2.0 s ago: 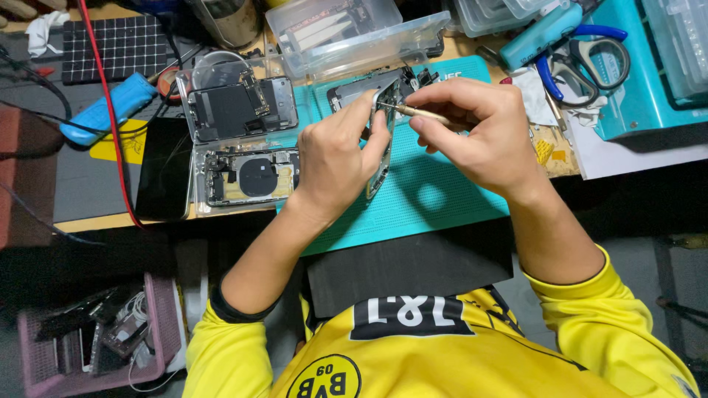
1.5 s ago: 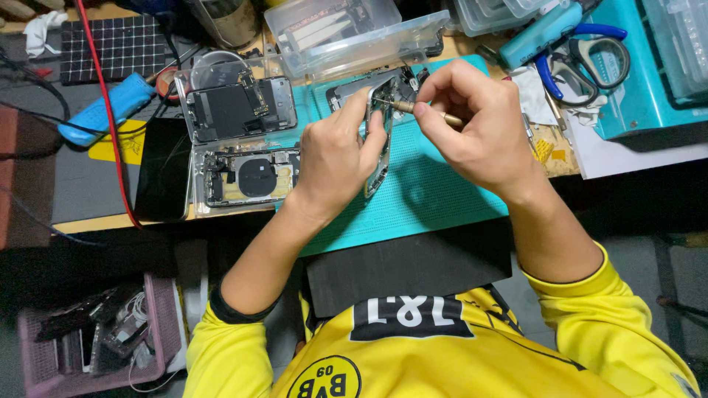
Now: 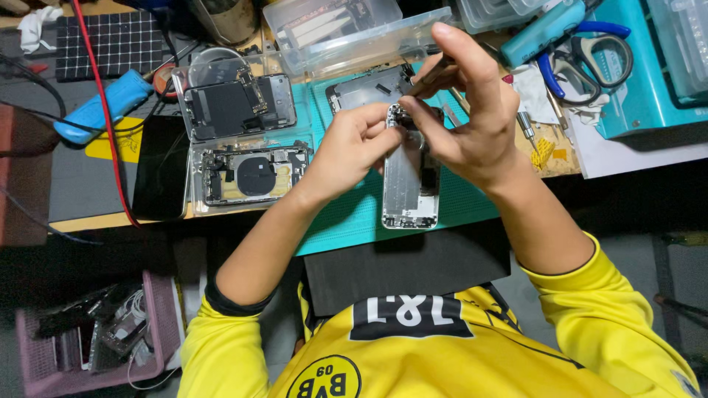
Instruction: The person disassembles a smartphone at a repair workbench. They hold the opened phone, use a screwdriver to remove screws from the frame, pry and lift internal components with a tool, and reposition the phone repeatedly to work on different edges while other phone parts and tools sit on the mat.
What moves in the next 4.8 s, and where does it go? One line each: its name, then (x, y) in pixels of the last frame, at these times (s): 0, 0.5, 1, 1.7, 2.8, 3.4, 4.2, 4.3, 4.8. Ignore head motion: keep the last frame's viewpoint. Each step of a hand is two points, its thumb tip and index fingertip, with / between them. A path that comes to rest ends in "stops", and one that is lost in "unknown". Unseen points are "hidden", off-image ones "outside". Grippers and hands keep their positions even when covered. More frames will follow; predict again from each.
opened silver phone housing: (412, 169) (413, 169) (406, 167) (314, 138) (402, 166) stops
gold precision screwdriver: (429, 76) (437, 72) (429, 73) (394, 48) (438, 94) (427, 96) (419, 90) (423, 87) (424, 88)
left hand: (400, 130)/(408, 135) (403, 130)/(410, 131) (396, 133)/(403, 130) (290, 107)/(294, 92) (393, 129)/(404, 119) (393, 133)/(404, 119) (391, 127)/(397, 123) stops
right hand: (404, 96)/(442, 30) (404, 99)/(454, 29) (400, 101)/(451, 25) (383, 63)/(390, 57) (419, 99)/(450, 51) (400, 104)/(433, 56) (402, 100)/(434, 46) (404, 95)/(428, 38) (398, 97)/(426, 42)

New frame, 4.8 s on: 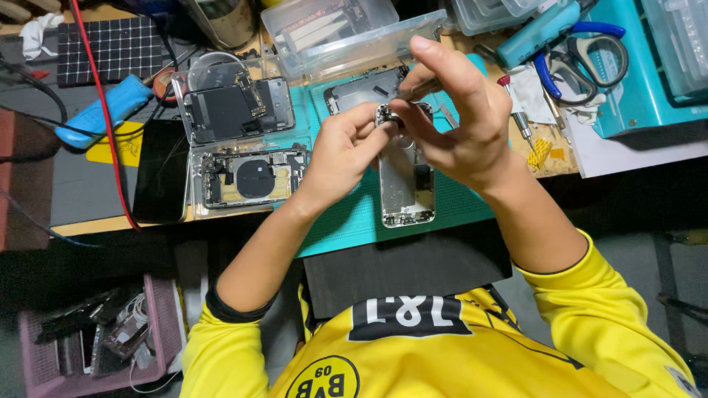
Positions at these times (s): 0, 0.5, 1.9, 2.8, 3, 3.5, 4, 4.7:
opened silver phone housing: (406, 167) (407, 170) (410, 170) (407, 164) (401, 160) (304, 135) (333, 134) (406, 157)
gold precision screwdriver: (420, 90) (419, 93) (415, 96) (427, 80) (438, 75) (391, 56) (425, 45) (441, 88)
left hand: (389, 128)/(400, 123) (385, 121)/(401, 124) (391, 127)/(402, 127) (392, 126)/(400, 121) (388, 123)/(397, 116) (269, 101)/(279, 91) (302, 105)/(312, 92) (390, 120)/(400, 107)
right hand: (395, 99)/(420, 45) (392, 104)/(415, 46) (397, 108)/(424, 46) (403, 102)/(444, 34) (417, 94)/(474, 14) (380, 69)/(381, 61) (411, 60)/(418, 50) (422, 95)/(456, 48)

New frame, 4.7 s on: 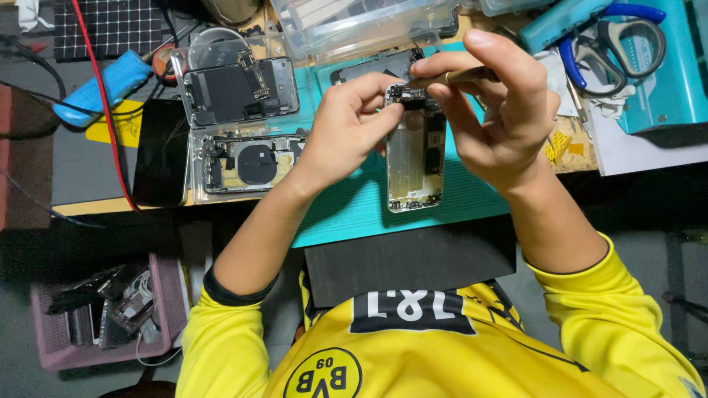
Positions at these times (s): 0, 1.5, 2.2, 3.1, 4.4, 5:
gold precision screwdriver: (456, 77) (421, 70) stops
right hand: (435, 83)/(476, 34) (400, 88)/(426, 28) (401, 86)/(411, 28) (399, 87)/(418, 28) (399, 89)/(424, 24) (400, 92)/(425, 29)

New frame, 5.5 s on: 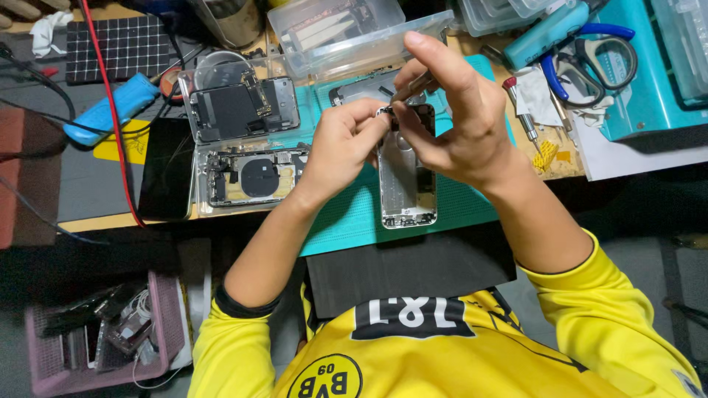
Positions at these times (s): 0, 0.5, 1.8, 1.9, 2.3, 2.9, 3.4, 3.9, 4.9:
opened silver phone housing: (407, 168) (408, 168) (374, 159) (353, 155) (322, 147) (389, 144) (385, 140) (396, 140) (393, 135)
gold precision screwdriver: (414, 87) (415, 86) (424, 75) (418, 64) (380, 62) (473, 57) (487, 93) (458, 115) (438, 144)
curved metal tweezers: hidden hidden hidden hidden (492, 127) (492, 127) (492, 127) (489, 113) (482, 86)
left hand: (387, 117)/(399, 118) (387, 117)/(401, 116) (347, 115)/(359, 112) (323, 111)/(335, 111) (281, 107)/(295, 104) (365, 99)/(378, 96) (356, 96)/(373, 95) (366, 104)/(382, 95) (366, 108)/(381, 89)
right hand: (398, 102)/(421, 44) (400, 102)/(424, 38) (400, 84)/(435, 31) (397, 74)/(403, 53) (376, 74)/(381, 66) (455, 55)/(453, 54) (484, 55)/(486, 60) (443, 131)/(461, 120) (483, 95)/(487, 84)

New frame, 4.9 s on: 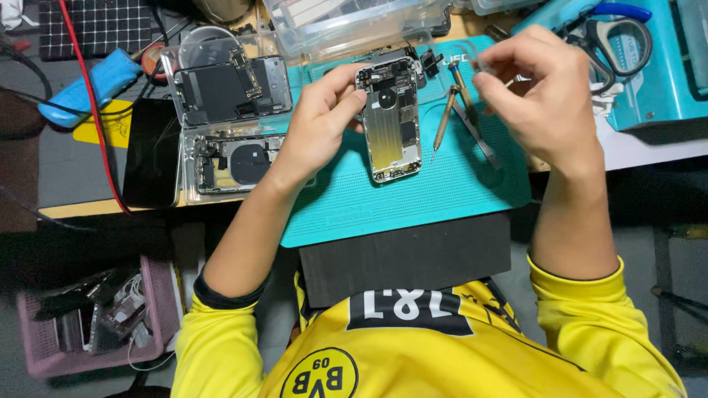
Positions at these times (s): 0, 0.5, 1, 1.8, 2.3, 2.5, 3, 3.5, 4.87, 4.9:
opened silver phone housing: (391, 122) (391, 122) (393, 124) (396, 123) (396, 124) (396, 124) (397, 124) (398, 123) (340, 107) (347, 106)
curved metal tweezers: (489, 73) (411, 83) (417, 101) (412, 102) (410, 103) (409, 103) (421, 96) (412, 102) (436, 56) (441, 57)
left hand: (363, 92)/(380, 71) (374, 83)/(382, 82) (378, 86)/(384, 85) (382, 94)/(388, 81) (382, 95)/(388, 81) (381, 95)/(386, 82) (382, 93)/(388, 81) (383, 94)/(389, 80) (305, 80)/(315, 63) (313, 77)/(323, 61)
right hand: (487, 80)/(492, 69) (428, 87)/(417, 71) (416, 99)/(413, 77) (414, 95)/(411, 81) (411, 97)/(408, 86) (411, 98)/(407, 88) (424, 90)/(423, 78) (419, 96)/(417, 86) (439, 60)/(441, 44) (447, 58)/(448, 43)

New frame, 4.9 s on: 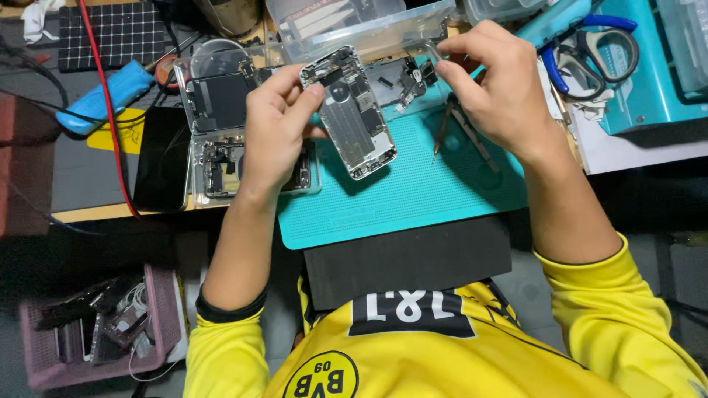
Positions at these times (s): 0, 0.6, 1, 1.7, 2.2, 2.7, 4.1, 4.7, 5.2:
opened silver phone housing: (350, 113) (392, 119) (395, 120) (400, 121) (401, 122) (397, 121) (406, 138) (393, 128) (388, 124)
curved metal tweezers: (440, 60) (441, 97) (435, 105) (440, 109) (441, 108) (440, 106) (447, 115) (492, 68) hidden
left hand: (318, 85)/(327, 70) (380, 91)/(384, 77) (385, 93)/(387, 74) (392, 95)/(398, 70) (392, 98)/(398, 73) (388, 95)/(392, 72) (388, 106)/(401, 85) (379, 97)/(387, 83) (375, 99)/(383, 80)
right hand: (445, 66)/(446, 52) (435, 104)/(440, 89) (430, 111)/(434, 99) (432, 115)/(435, 101) (430, 113)/(435, 97) (427, 110)/(433, 94) (429, 119)/(435, 104) (493, 78)/(500, 65) (467, 107)/(466, 92)

